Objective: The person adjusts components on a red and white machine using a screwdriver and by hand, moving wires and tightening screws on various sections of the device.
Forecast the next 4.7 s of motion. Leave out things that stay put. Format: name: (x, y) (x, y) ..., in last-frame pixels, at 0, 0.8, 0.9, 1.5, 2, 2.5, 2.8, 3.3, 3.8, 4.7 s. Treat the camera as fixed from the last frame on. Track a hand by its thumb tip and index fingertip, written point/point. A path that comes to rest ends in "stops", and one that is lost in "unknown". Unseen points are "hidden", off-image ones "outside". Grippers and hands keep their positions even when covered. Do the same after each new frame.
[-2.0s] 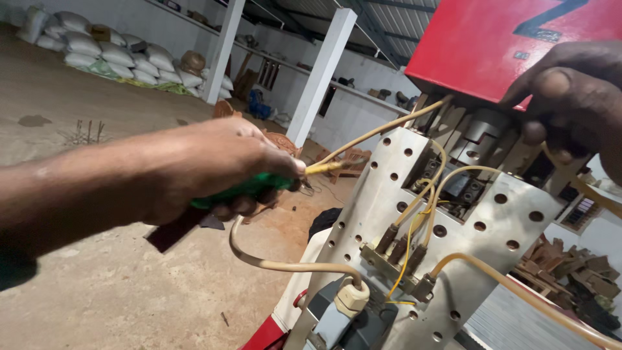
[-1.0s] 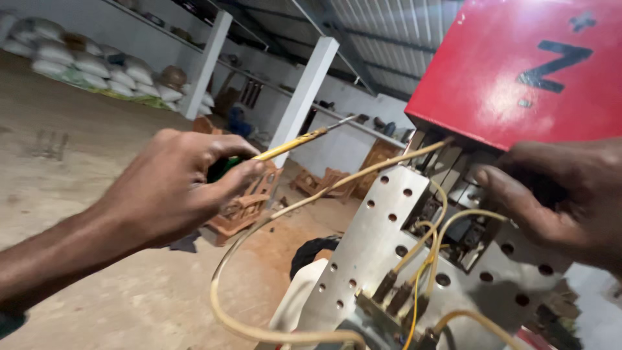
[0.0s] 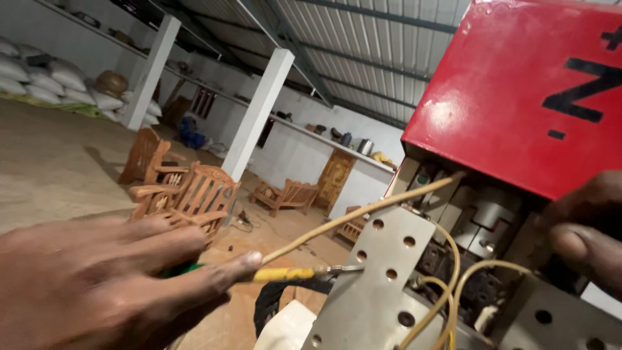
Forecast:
green-handled screwdriver with yellow shaft: (255, 275) (251, 275) (254, 275) (314, 274) (333, 273) (250, 257) (228, 309) (221, 298) (256, 317) (322, 304)
maroon sandpaper strip: hidden outside outside outside (39, 79) (31, 324) outside hidden hidden (47, 254)
left hand: (175, 311)/(230, 264) (192, 302)/(291, 249) (190, 313)/(282, 260) (199, 304)/(250, 239) (238, 273)/(207, 246) (248, 277)/(248, 264) (248, 314)/(258, 314) (217, 337)/(256, 278) outside/(263, 294) (255, 326)/(348, 267)
right hand: (554, 235)/(553, 219) (506, 222)/(522, 245) (506, 224)/(519, 242) (501, 229)/(502, 225) (514, 230)/(511, 245) (510, 225)/(505, 239) (512, 223)/(498, 230) (514, 222)/(500, 229) (526, 234)/(526, 248) (529, 229)/(519, 218)

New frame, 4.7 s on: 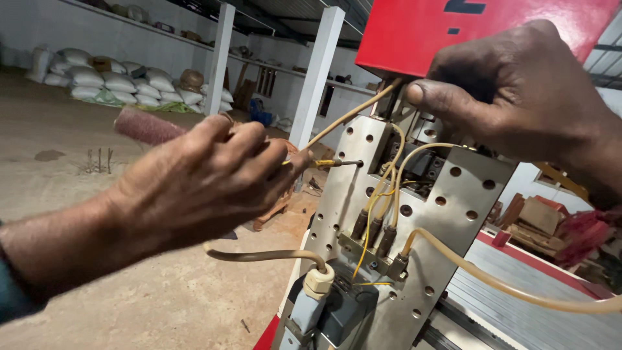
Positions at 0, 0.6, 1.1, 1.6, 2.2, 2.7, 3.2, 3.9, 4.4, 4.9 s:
green-handled screwdriver with yellow shaft: (290, 163) (346, 159) (277, 145) (260, 177) (281, 194) (249, 207) (253, 196) (288, 181) (295, 168) (287, 166)
maroon sandpaper strip: (148, 127) (171, 52) (139, 114) (156, 213) (205, 286) (132, 279) (128, 218) (123, 141) (131, 124) (144, 124)
left hand: (253, 176)/(302, 140) (279, 180)/(263, 161) (290, 145)/(267, 145) (268, 159)/(265, 185) (272, 174)/(304, 196) (255, 187)/(265, 223) (246, 212)/(237, 221) (263, 194)/(268, 167) (255, 171)/(279, 153) (285, 175)/(273, 164)
right hand: (417, 94)/(426, 91) (431, 95)/(435, 101) (421, 92)/(434, 107) (429, 81)/(438, 98) (436, 67)/(442, 94) (439, 65)/(443, 85) (436, 76)/(444, 96) (431, 84)/(438, 85) (424, 83)/(439, 91) (421, 87)/(431, 83)

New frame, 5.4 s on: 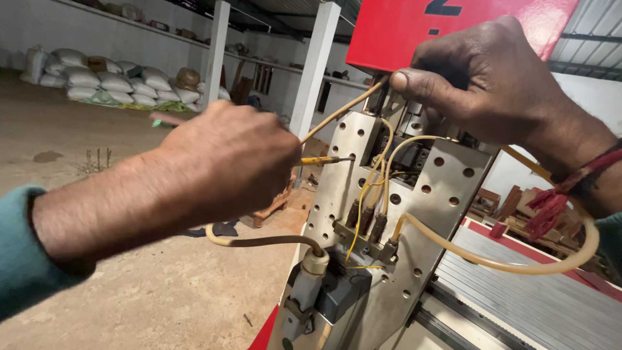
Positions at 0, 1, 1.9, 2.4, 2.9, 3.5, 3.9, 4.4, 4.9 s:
green-handled screwdriver with yellow shaft: (305, 160) (302, 147) (312, 155) (313, 155) (320, 149) (265, 141) (264, 173) (265, 203) (245, 174)
maroon sandpaper strip: (167, 120) (200, 80) (197, 89) (185, 108) (173, 124) (161, 140) (180, 213) (200, 262) hidden
left hand: (257, 160)/(241, 178) (240, 130)/(241, 122) (261, 166)/(276, 129) (268, 157)/(259, 138) (285, 136)/(267, 138) (272, 135)/(262, 163) (264, 161)/(270, 194) (271, 190)/(265, 223) (235, 179)/(231, 192)
right hand: (401, 81)/(407, 85) (396, 85)/(403, 90) (387, 85)/(401, 91) (390, 86)/(401, 94) (399, 81)/(399, 82) (395, 85)/(404, 94) (400, 77)/(407, 93) (402, 71)/(415, 94) (398, 78)/(409, 94)

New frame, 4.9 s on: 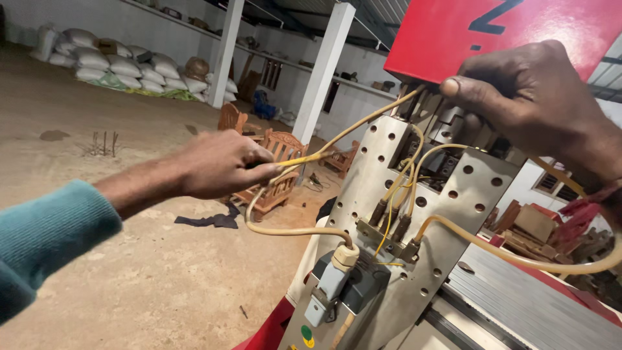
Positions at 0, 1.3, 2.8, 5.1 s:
green-handled screwdriver with yellow shaft: (280, 164) (337, 150) (365, 148) (346, 152)
maroon sandpaper strip: hidden (201, 95) (276, 55) (254, 73)
left hand: (271, 169)/(264, 181) (307, 156)/(326, 140) (319, 137)/(294, 129) (315, 143)/(280, 143)

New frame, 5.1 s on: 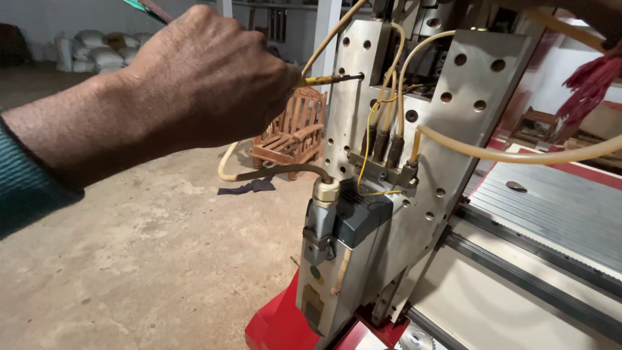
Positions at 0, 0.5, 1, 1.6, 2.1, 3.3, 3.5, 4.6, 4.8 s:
green-handled screwdriver with yellow shaft: (303, 82) (304, 84) (301, 93) (280, 87) (294, 82) (264, 98) (274, 131) (350, 109) (367, 98)
maroon sandpaper strip: (154, 10) (147, 6) (137, 25) (126, 45) (150, 47) (204, 169) (213, 189) (172, 91) (174, 75)
long looped beige hose: (610, 146) (610, 146) (610, 146) (610, 146) (610, 146) (610, 146) (610, 146) (586, 172) outside
left hand: (264, 80)/(221, 91) (272, 89)/(229, 95) (281, 100)/(282, 109) (263, 88)/(228, 104) (259, 99)/(258, 65) (275, 76)/(277, 107) (288, 104)/(295, 136) (299, 113)/(315, 106) (312, 117)/(333, 96)

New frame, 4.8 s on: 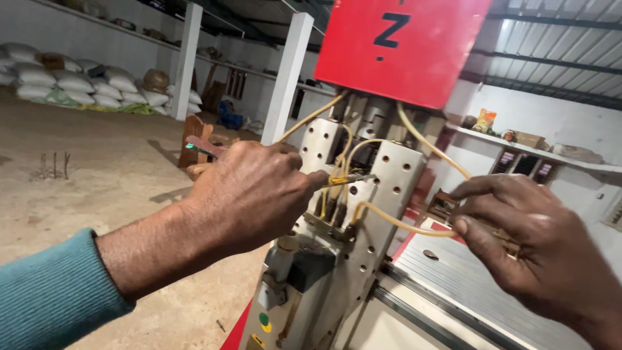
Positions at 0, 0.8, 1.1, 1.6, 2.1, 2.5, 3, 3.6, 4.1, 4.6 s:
green-handled screwdriver with yellow shaft: (330, 181) (352, 153) (361, 142) (368, 156) (378, 158) (338, 161) (325, 184) (330, 165) (331, 142) (346, 156)
maroon sandpaper strip: (204, 146) (307, 47) (260, 58) (276, 86) (291, 63) hidden hidden hidden (215, 98) (239, 88)
left hand: (295, 188)/(308, 176) (325, 130)/(313, 116) (321, 140)/(301, 131) (329, 158)/(303, 151) (326, 150)/(307, 145) (323, 158)/(310, 166) (339, 181)/(337, 188) (327, 173)/(327, 167) (315, 145)/(334, 137) (307, 161)/(330, 144)
right hand: (462, 228)/(454, 215) (460, 262)/(454, 234) (449, 259)/(445, 232) (446, 259)/(443, 232) (443, 262)/(439, 234) (442, 264)/(435, 237) (445, 266)/(436, 241) (445, 265)/(435, 237) stops

